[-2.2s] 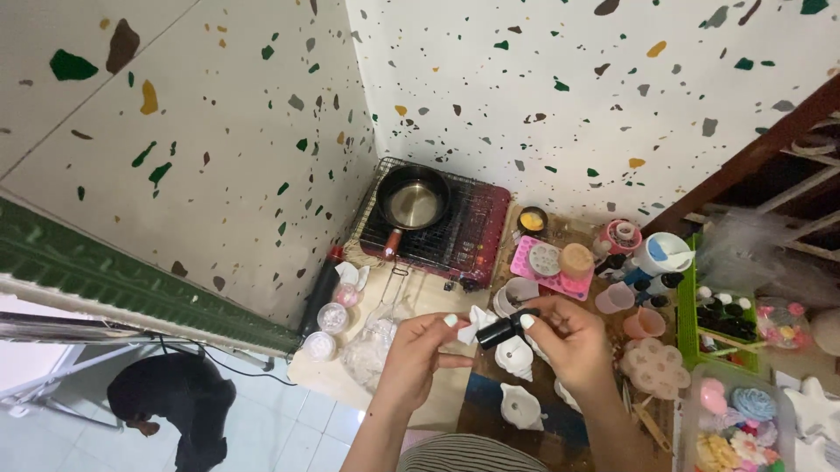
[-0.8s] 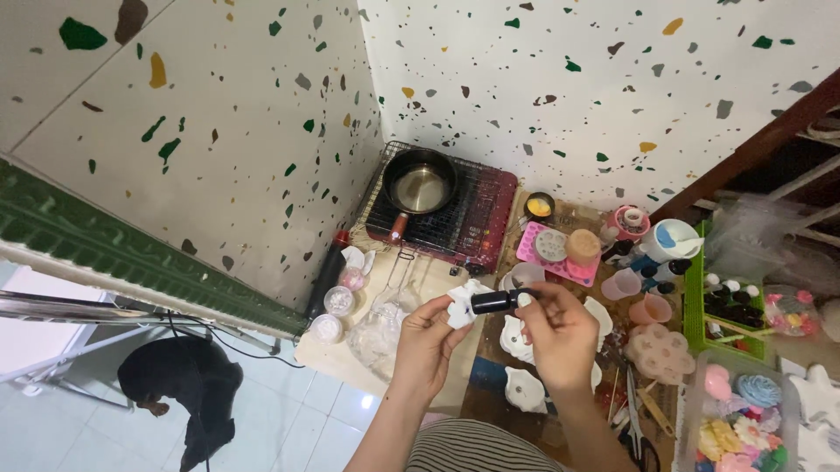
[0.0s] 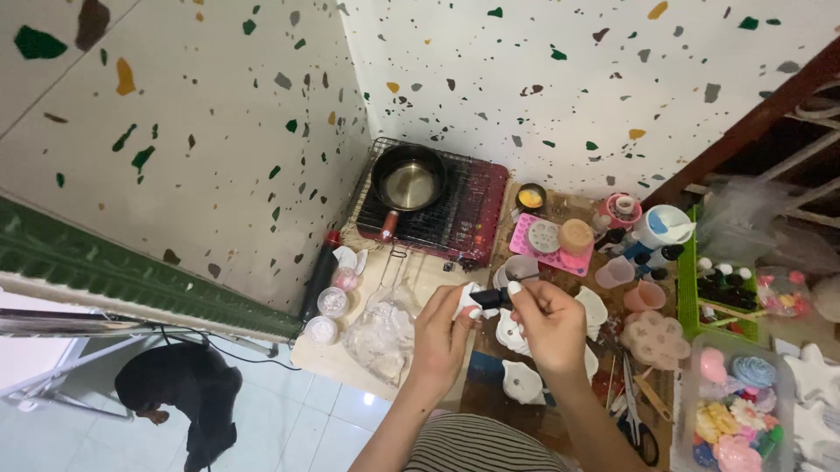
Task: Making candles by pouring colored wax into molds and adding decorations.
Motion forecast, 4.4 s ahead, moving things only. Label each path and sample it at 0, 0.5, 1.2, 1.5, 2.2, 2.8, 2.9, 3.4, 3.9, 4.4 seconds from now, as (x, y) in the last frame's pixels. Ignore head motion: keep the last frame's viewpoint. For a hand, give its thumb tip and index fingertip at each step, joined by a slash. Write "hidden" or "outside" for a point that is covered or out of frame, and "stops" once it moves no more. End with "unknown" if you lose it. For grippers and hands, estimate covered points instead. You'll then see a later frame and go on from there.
small dark dye bottle: (486, 299) (487, 291) (477, 289) (474, 292) (510, 262) (516, 262) stops
black bottle cap: (509, 296) (512, 285) (502, 282) (500, 282) (682, 335) (758, 381) (760, 382) (758, 379) (753, 378) (750, 376)
crumpled white tissue: (469, 302) (482, 303) (475, 303) (470, 306) (503, 256) hidden hidden hidden hidden hidden
left hand: (477, 305)/(478, 287) (466, 288)/(484, 284) (455, 288)/(474, 287) (463, 298)/(473, 289) (507, 257)/(497, 255) (521, 262)/(509, 259) stops
right hand: (516, 290)/(509, 294) (513, 304)/(513, 264) (501, 291)/(506, 270) (511, 290)/(506, 272) (688, 360)/(685, 325) (765, 401)/(753, 385) (767, 401)/(756, 385) (767, 395)/(755, 379) (765, 393)/(751, 381) (757, 393)/(746, 383)

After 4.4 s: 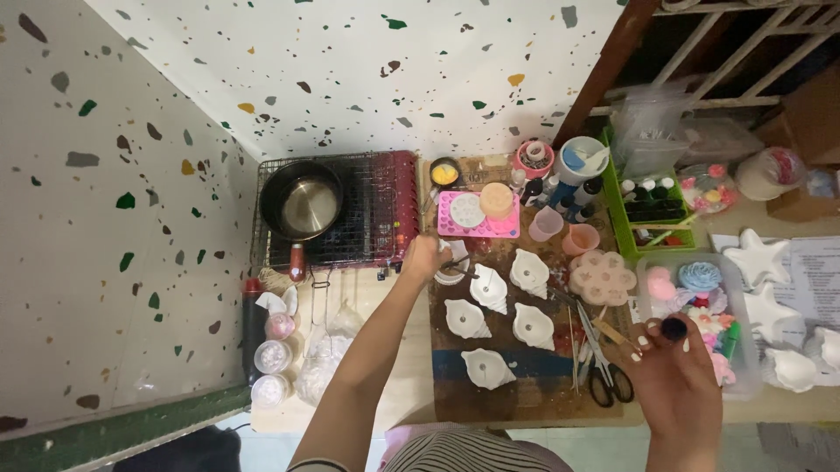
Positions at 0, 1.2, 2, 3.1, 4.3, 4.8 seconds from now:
black bottle cap: (672, 329) (657, 320) (601, 315) hidden hidden hidden
left hand: (450, 250)/(435, 251) (453, 252)/(438, 250) (440, 247)/(430, 240) (421, 244)/(422, 254) (430, 242)/(427, 251) (430, 242)/(427, 250)
right hand: (681, 348)/(672, 336) (670, 341)/(660, 313) (616, 330)/(609, 306) (471, 257)/(477, 251) (503, 250)/(499, 251) (502, 252)/(500, 248)

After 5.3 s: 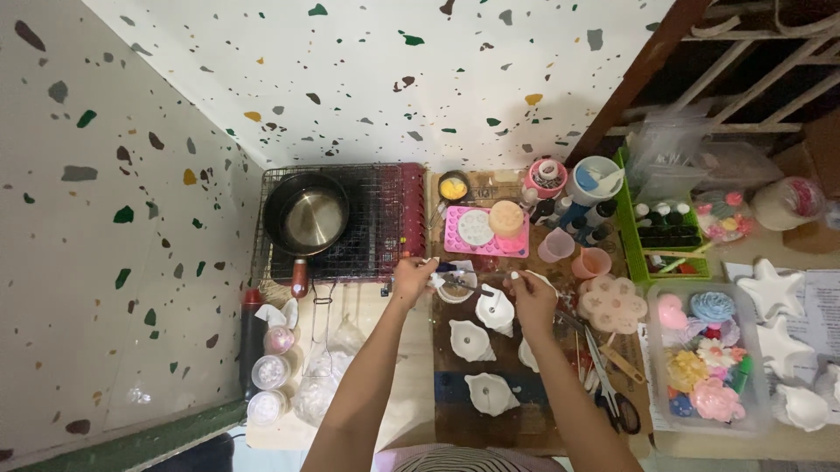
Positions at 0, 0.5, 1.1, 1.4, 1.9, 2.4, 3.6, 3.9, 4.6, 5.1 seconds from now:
small dark dye bottle: (444, 267) (437, 268) (446, 271) (447, 269) (448, 269) (438, 267) (372, 381) (402, 384) (479, 383) (623, 367)
black bottle cap: hidden hidden hidden hidden hidden hidden hidden (399, 420) (509, 406) (650, 371)
crumpled white tissue: (434, 279) (430, 280) (438, 278) (439, 277) (438, 278) (430, 279) (369, 409) (396, 411) (470, 405) (608, 372)
left hand: (436, 260)/(432, 270) (428, 263)/(430, 271) (444, 265)/(434, 269) (445, 265)/(435, 270) (445, 265)/(435, 266) (429, 265)/(430, 270) (355, 373)/(380, 387) (377, 372)/(404, 379) (462, 380)/(472, 382) (605, 374)/(612, 357)
right hand: (515, 276)/(512, 272) (512, 274)/(510, 272) (508, 277)/(508, 271) (509, 278)/(508, 271) (508, 277)/(508, 273) (508, 277)/(506, 271) (435, 369)/(439, 365) (428, 428)/(410, 401) (533, 430)/(525, 388) (654, 383)/(652, 368)

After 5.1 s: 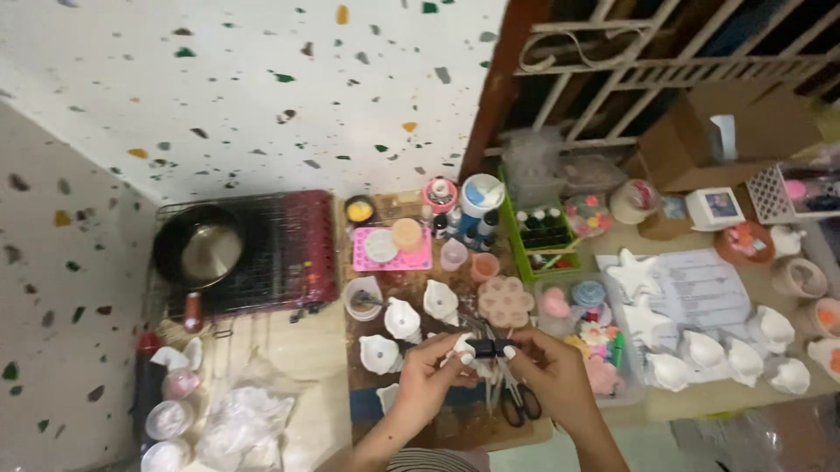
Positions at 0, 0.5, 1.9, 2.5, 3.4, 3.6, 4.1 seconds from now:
small dark dye bottle: (482, 347) (529, 299) hidden hidden hidden hidden hidden
black bottle cap: (504, 347) (543, 315) hidden hidden hidden hidden hidden
crumpled white tissue: (469, 354) (526, 278) (487, 320) (328, 399) (302, 412) (308, 418) (317, 386)
left hand: (465, 355)/(472, 341) (518, 290)/(520, 285) (468, 332)/(470, 325) (354, 396)/(360, 381) (318, 401)/(330, 397) (325, 413)/(336, 405) (328, 394)/(331, 394)
right hand: (507, 358)/(507, 345) (547, 322)/(546, 317) (497, 340)/(496, 316) (355, 404)/(356, 394) (333, 415)/(331, 392) (341, 412)/(340, 395) (389, 302)/(398, 296)

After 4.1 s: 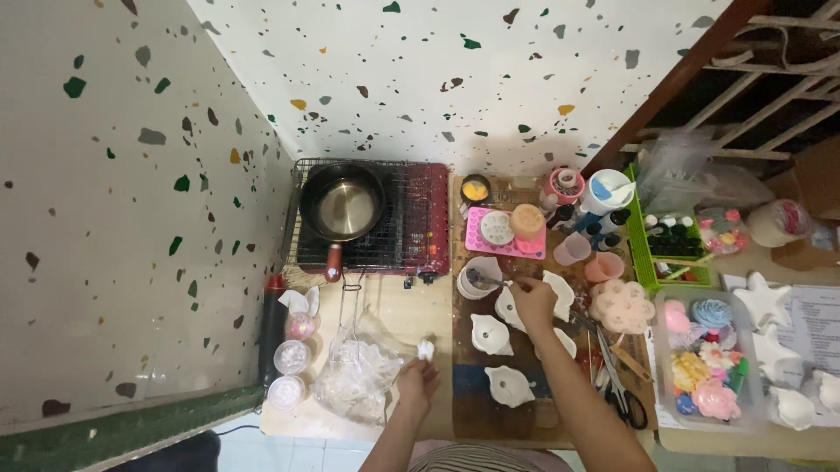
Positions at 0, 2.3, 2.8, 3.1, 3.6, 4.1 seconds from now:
crumpled white tissue: (425, 350) (404, 315) stops
black saucepan with wooden handle: (343, 203) (431, 207) (501, 211) (509, 220) (510, 228) (509, 230)
left hand: (426, 360)/(427, 360) (369, 434)/(378, 427) (377, 433)/(386, 426) (380, 436)/(391, 426) (384, 442)/(393, 434) (386, 441)/(394, 435)
right hand: (512, 282)/(520, 277) (460, 270)/(464, 271) (522, 279)/(529, 275) (532, 286)/(538, 288) (533, 289)/(546, 291) (533, 288)/(546, 289)

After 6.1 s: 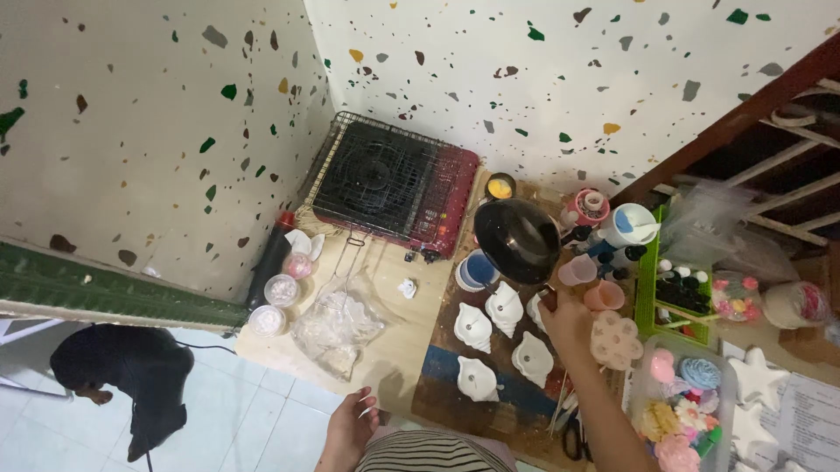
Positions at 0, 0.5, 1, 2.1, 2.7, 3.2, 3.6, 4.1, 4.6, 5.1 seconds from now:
black saucepan with wooden handle: (517, 241) (516, 242) (435, 189) (377, 158) stops
metal spoon: hidden hidden hidden (481, 280) (499, 266) stops
left hand: (358, 394)/(369, 391) (358, 386)/(368, 384) (349, 372)/(360, 371) (479, 305)/(477, 297) (475, 252)/(474, 249) (469, 248)/(465, 242) (480, 241)/(485, 228) (478, 253)/(488, 239) (480, 253)/(494, 238) (481, 264)/(495, 248)
right hand: (539, 303)/(555, 293) (539, 303)/(556, 291) (436, 250)/(441, 250) (489, 294)/(489, 277) (504, 265)/(506, 258) (519, 290)/(516, 277) (522, 292)/(518, 280) (523, 292)/(520, 278) (525, 291)/(520, 279) (514, 284)/(512, 273)

